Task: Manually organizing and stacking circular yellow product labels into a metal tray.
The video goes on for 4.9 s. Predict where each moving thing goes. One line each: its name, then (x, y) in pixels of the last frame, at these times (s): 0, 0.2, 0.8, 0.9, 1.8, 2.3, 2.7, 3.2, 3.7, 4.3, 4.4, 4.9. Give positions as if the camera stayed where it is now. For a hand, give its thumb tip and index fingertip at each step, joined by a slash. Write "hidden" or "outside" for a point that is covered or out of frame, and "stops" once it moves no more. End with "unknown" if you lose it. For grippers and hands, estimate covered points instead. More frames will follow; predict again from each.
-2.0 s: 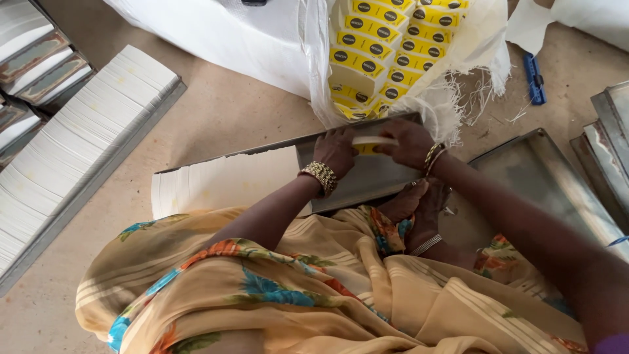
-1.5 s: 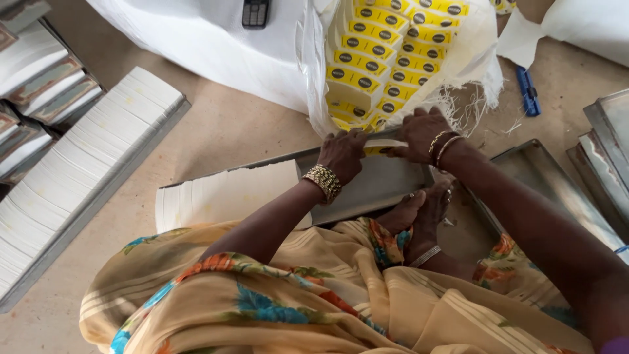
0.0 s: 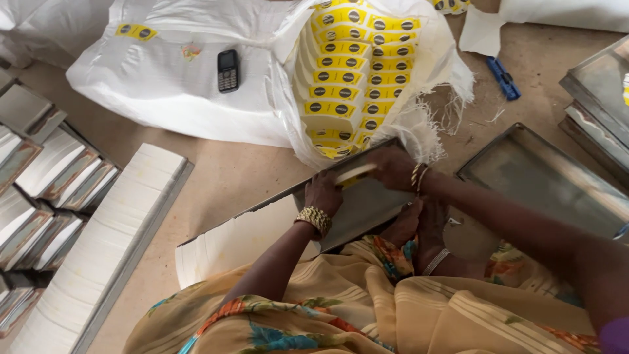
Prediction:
stack of yellow labels: (356, 175) (351, 176) (359, 181) (357, 173) (317, 217) (305, 235) (303, 236) (303, 237) (301, 224) stops
left hand: (340, 189)/(337, 177) (347, 185)/(342, 180) (342, 193)/(338, 181) (346, 185)/(335, 183) (245, 185)/(236, 186) (290, 227)/(282, 208) (293, 228)/(284, 206) (289, 234)/(282, 207) (290, 223)/(278, 204) (289, 100)/(280, 85) (283, 99)/(271, 78) (274, 95)/(262, 74)
right hand: (371, 173)/(368, 162) (362, 177)/(358, 166) (376, 182)/(374, 169) (378, 180)/(376, 169) (315, 230)/(323, 222) (306, 245)/(314, 227) (311, 259)/(308, 239) (319, 254)/(317, 248) (324, 248)/(331, 241) (325, 134)/(328, 111) (325, 132)/(324, 109) (312, 118)/(306, 108)

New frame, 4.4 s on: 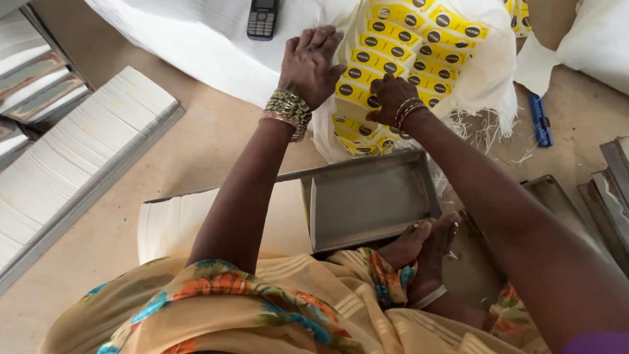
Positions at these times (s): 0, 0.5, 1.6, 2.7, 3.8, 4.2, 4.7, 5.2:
stack of yellow labels: hidden hidden hidden hidden (372, 170) (371, 180) (387, 170) (339, 200)
left hand: (344, 68)/(338, 37) (334, 59)/(328, 28) (327, 60)/(325, 26) (332, 61)/(332, 26) (361, 199)/(361, 184) (354, 202)/(357, 184) (383, 217)/(381, 211) (308, 137)/(304, 130)
right hand: (368, 119)/(375, 91) (358, 98)/(355, 85) (344, 84)/(336, 60) (396, 15)/(395, 12) (377, 193)/(379, 168) (384, 197)/(383, 180) (395, 169)/(396, 190) (331, 207)/(342, 204)

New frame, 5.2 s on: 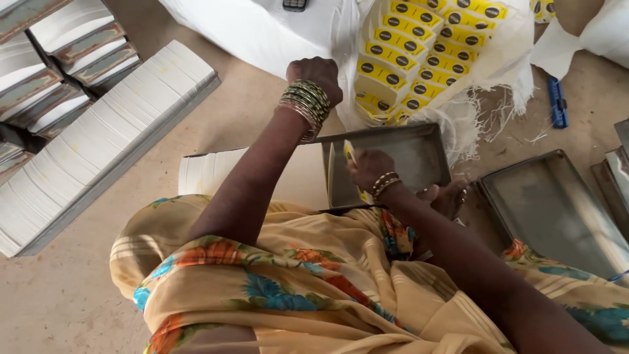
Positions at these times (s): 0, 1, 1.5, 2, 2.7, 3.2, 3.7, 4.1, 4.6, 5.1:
stack of yellow labels: (355, 169) (327, 180) stops
stack of yellow labels: hidden hidden hidden hidden hidden outside (379, 41) outside (390, 45) (394, 38)
left hand: (330, 88)/(327, 83) (321, 162)/(313, 145) (330, 149)/(318, 131) unknown
right hand: (347, 164)/(358, 163) (328, 201)/(334, 189) (359, 174)/(367, 173) (389, 59)/(402, 34) (391, 48)/(389, 33) (376, 13)/(375, 12) (391, 52)/(392, 40) (385, 28)/(382, 27) (395, 53)/(394, 41) (399, 50)/(399, 39)

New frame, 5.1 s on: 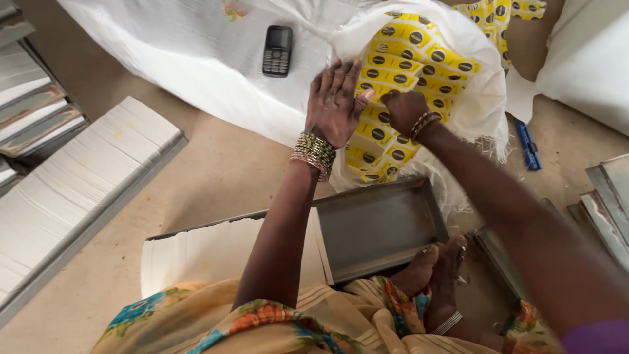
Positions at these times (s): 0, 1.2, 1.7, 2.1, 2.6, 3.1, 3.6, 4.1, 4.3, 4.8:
stack of yellow labels: (379, 99) (432, 130) (398, 176) (401, 163) (409, 161) (417, 134) (458, 148) (418, 156) (419, 164) (425, 172)
left hand: (366, 93)/(352, 61) (417, 145)/(398, 161) (388, 178)/(381, 174) (393, 175)/(385, 169) (393, 168)/(383, 160) (410, 138)/(398, 131) (451, 157)/(449, 143) (419, 147)/(413, 135) (424, 156)/(419, 144) (411, 141)/(433, 141)
right hand: (386, 111)/(384, 100) (440, 156)/(445, 147) (424, 191)/(419, 177) (453, 144)/(457, 138) (437, 150)/(438, 151) (548, 137)/(541, 132) (493, 151)/(495, 135) (528, 138)/(535, 130) (534, 142)/(517, 141) (432, 162)/(435, 162)

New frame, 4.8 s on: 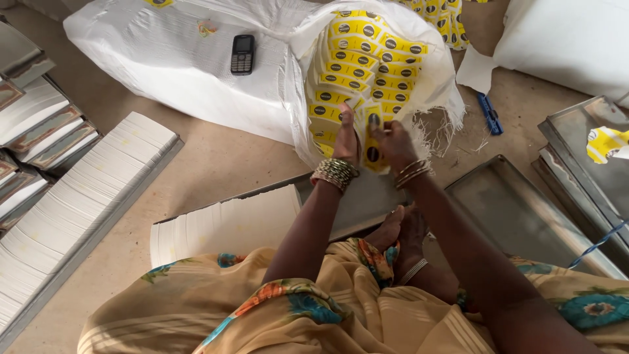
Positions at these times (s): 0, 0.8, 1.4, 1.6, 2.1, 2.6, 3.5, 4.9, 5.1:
stack of yellow labels: (369, 136) (364, 157) (361, 179) (366, 183) (351, 195) (362, 171) (353, 166) (354, 175) (355, 185)
left hand: (346, 106)/(371, 107) (364, 159)/(358, 145) (352, 184)/(352, 168) (348, 185)/(351, 172) (339, 195)/(340, 184) (343, 176)/(346, 166) (346, 178)/(341, 168) (337, 182)/(334, 178) (338, 185)/(335, 178)
right hand: (373, 125)/(381, 128) (362, 169)/(367, 152) (367, 186)/(361, 166) (383, 155)/(380, 151) (441, 132)/(440, 135) (422, 137)/(426, 123) (362, 170)/(360, 156) (363, 182)/(364, 169) (368, 191)/(370, 179)

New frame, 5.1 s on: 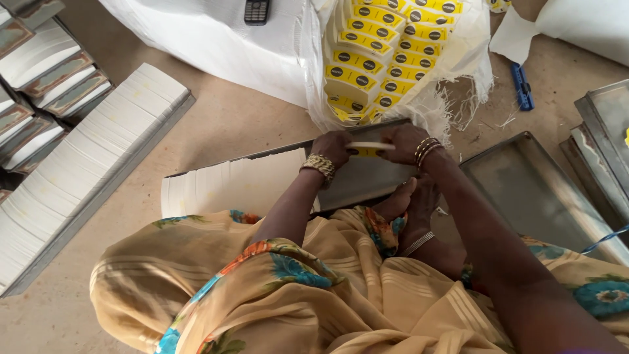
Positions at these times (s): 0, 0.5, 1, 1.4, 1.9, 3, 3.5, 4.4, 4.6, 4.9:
stack of yellow labels: (370, 148) (325, 169) (309, 169) (313, 175) (313, 168) (300, 168) stops
stack of yellow labels: hidden hidden hidden hidden hidden (340, 25) outside (352, 32) stops
left hand: (351, 149)/(348, 142) (308, 143)/(311, 129) (295, 157)/(291, 144) (293, 159)/(288, 146) (303, 159)/(295, 143) (320, 10)/outside (321, 7)/outside (317, 18)/outside stops
right hand: (382, 154)/(385, 143) (326, 175)/(335, 170) (312, 182)/(317, 169) (303, 184)/(315, 167) (307, 179)/(320, 162) (352, 45)/(349, 24) (333, 16)/(328, 11) (364, 44)/(364, 36) (366, 41)/(364, 30) (371, 36)/(367, 30)

